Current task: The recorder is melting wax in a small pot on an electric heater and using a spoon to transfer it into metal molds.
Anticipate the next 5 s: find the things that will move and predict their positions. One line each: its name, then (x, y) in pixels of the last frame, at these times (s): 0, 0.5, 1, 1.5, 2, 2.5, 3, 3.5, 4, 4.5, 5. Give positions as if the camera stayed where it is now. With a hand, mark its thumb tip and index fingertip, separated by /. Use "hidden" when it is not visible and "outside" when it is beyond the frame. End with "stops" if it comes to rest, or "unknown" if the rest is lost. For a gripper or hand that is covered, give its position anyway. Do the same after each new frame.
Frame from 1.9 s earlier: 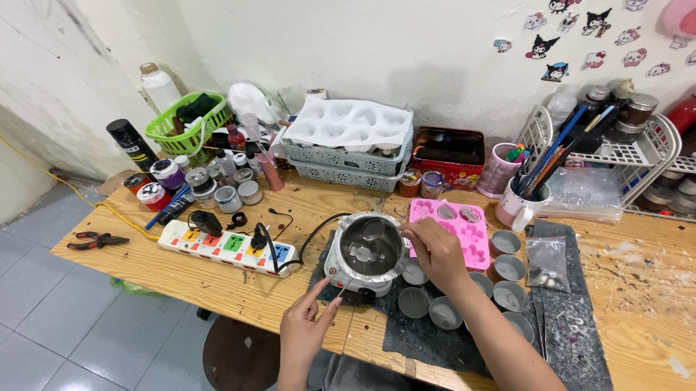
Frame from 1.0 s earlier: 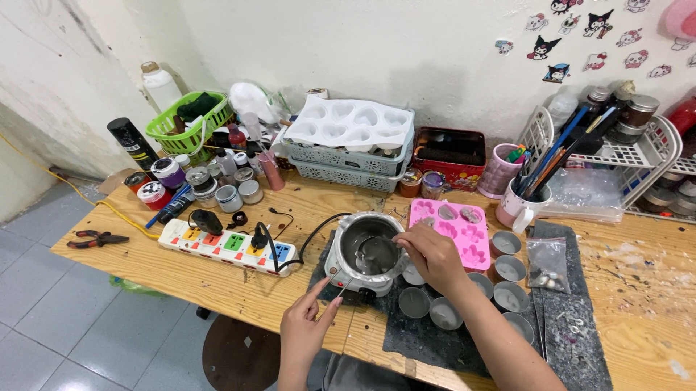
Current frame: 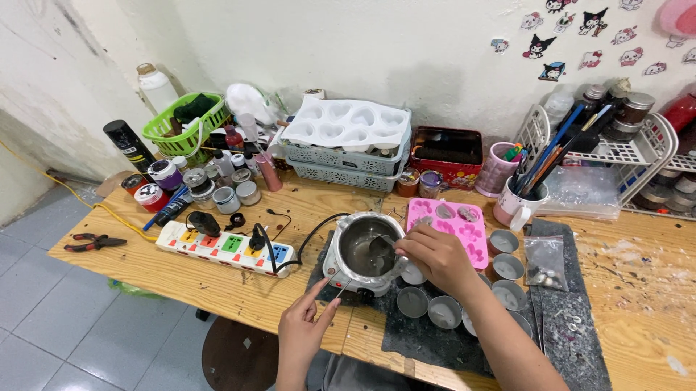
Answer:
right hand: (398, 252)/(399, 244) (391, 258)/(394, 250) (388, 260)/(390, 251) (385, 258)/(387, 251) (393, 249)/(393, 243) (397, 242)/(399, 238) (399, 239)/(400, 235) (393, 244)/(396, 239) (395, 241)/(398, 238) (407, 227)/(404, 228) (423, 217)/(417, 218)

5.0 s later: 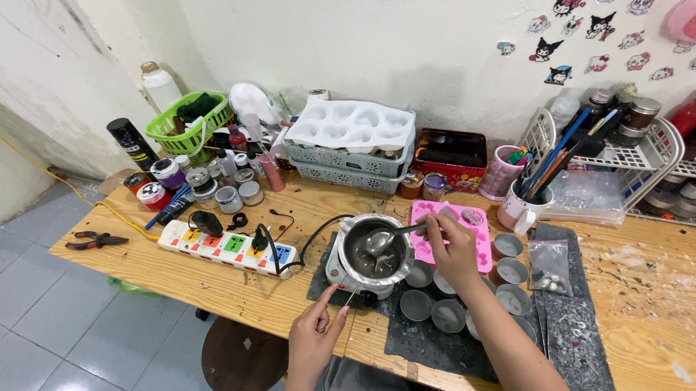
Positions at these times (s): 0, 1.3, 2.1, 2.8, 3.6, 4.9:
metal spoon: (396, 234) (389, 260) (388, 259) (389, 245) (392, 249) (385, 256)
right hand: (428, 219)/(422, 220) (398, 263)/(403, 258) (395, 264)/(398, 258) (394, 254)/(399, 248) (404, 251)/(406, 246) (387, 269)/(392, 263)

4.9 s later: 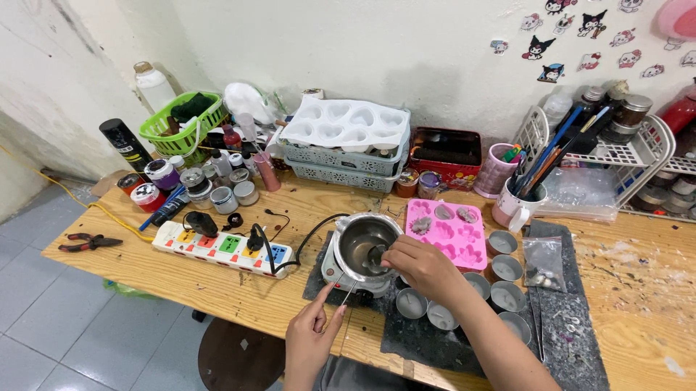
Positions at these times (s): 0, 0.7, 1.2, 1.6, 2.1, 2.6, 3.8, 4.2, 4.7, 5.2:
metal spoon: (381, 254) (375, 244) (381, 250) (388, 235) (395, 241) (394, 229) (392, 244) (391, 237) (388, 250) (384, 255)
right hand: (383, 267)/(388, 261) (384, 259)/(385, 252) (389, 252)/(390, 249) (399, 243)/(401, 239) (409, 226)/(403, 230) (421, 223)/(416, 224) (411, 227)/(407, 229) (422, 223)/(416, 225) (402, 246)/(404, 243) (391, 260)/(396, 255)

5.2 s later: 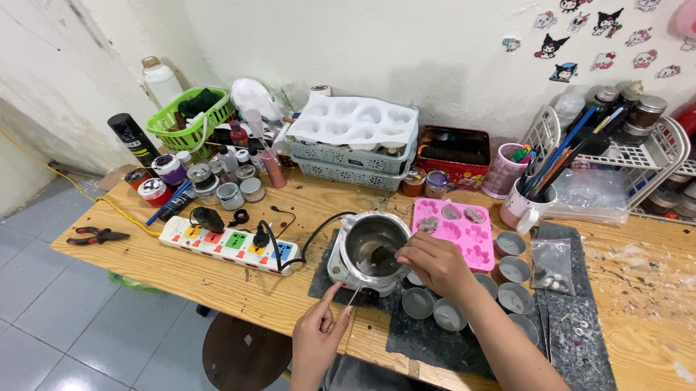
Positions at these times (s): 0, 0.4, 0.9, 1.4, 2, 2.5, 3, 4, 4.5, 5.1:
metal spoon: (389, 254) (385, 245) (396, 245) (395, 233) (391, 250) (397, 242) (405, 244) (390, 244) (389, 247) (381, 249)
right hand: (397, 260)/(402, 255) (395, 253)/(398, 249) (409, 238)/(410, 238) (419, 228)/(415, 226) (401, 253)/(403, 248) (410, 236)/(414, 237) (434, 218)/(424, 226) (403, 249)/(405, 244) (396, 256)/(399, 251) (390, 264)/(392, 256)

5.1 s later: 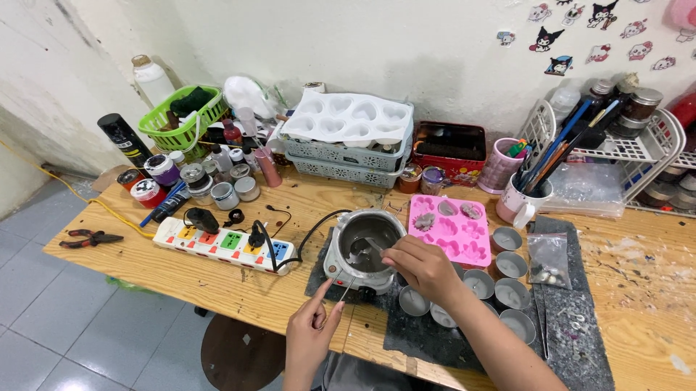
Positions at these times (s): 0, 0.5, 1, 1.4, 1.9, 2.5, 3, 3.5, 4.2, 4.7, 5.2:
metal spoon: (375, 247) (370, 249) (369, 249) (367, 249) (364, 249) (362, 250) (387, 238) (383, 246) (385, 263) (386, 267) (382, 250)
left hand: (341, 307)/(329, 281) (342, 306)/(329, 280) (342, 306)/(329, 282) (342, 304)/(329, 282) (343, 306)/(329, 283) (342, 306)/(330, 282) (340, 304)/(329, 280) (334, 299)/(324, 274) (371, 316)/(380, 302) (380, 315)/(389, 309) (383, 316)/(388, 316)
right hand: (384, 261)/(386, 254) (377, 267)/(380, 258) (374, 268)/(376, 260) (371, 270)/(374, 263) (366, 266)/(372, 261) (364, 266)/(367, 258) (397, 251)/(399, 244) (396, 265)/(393, 255) (427, 286)/(413, 276) (434, 295)/(412, 281) (420, 280)/(399, 267)

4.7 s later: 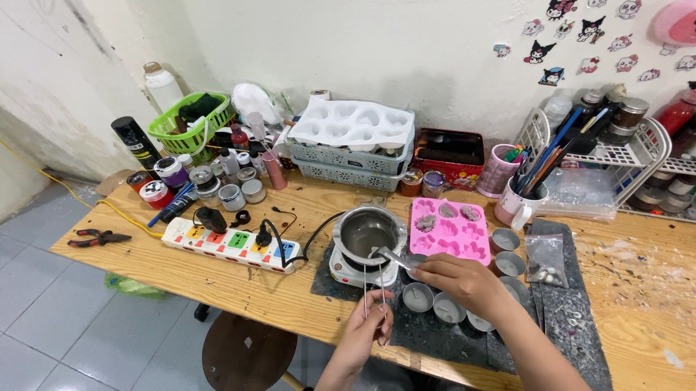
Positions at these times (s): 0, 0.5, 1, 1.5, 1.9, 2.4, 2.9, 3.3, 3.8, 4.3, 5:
metal spoon: (390, 255) (386, 241) (378, 245) (391, 223) (395, 228) (397, 217) (391, 226) (398, 232) (392, 233) (398, 230) (395, 234)
left hand: (384, 304)/(393, 298) (387, 305)/(392, 305) (389, 305)/(393, 305) (390, 307)/(396, 310) (390, 309)/(395, 313) (387, 303)/(394, 305) (387, 291)/(400, 303) (388, 292)/(399, 307) (381, 292)/(392, 308) stops
right hand: (437, 282)/(415, 267) (423, 269)/(402, 256) (416, 265)/(394, 254) (415, 240)/(410, 228) (405, 223)/(401, 219) (425, 211)/(419, 207) (408, 235)/(405, 226) (414, 222)/(404, 226) (407, 237)/(406, 230) (424, 215)/(415, 217) (410, 235)/(407, 228)

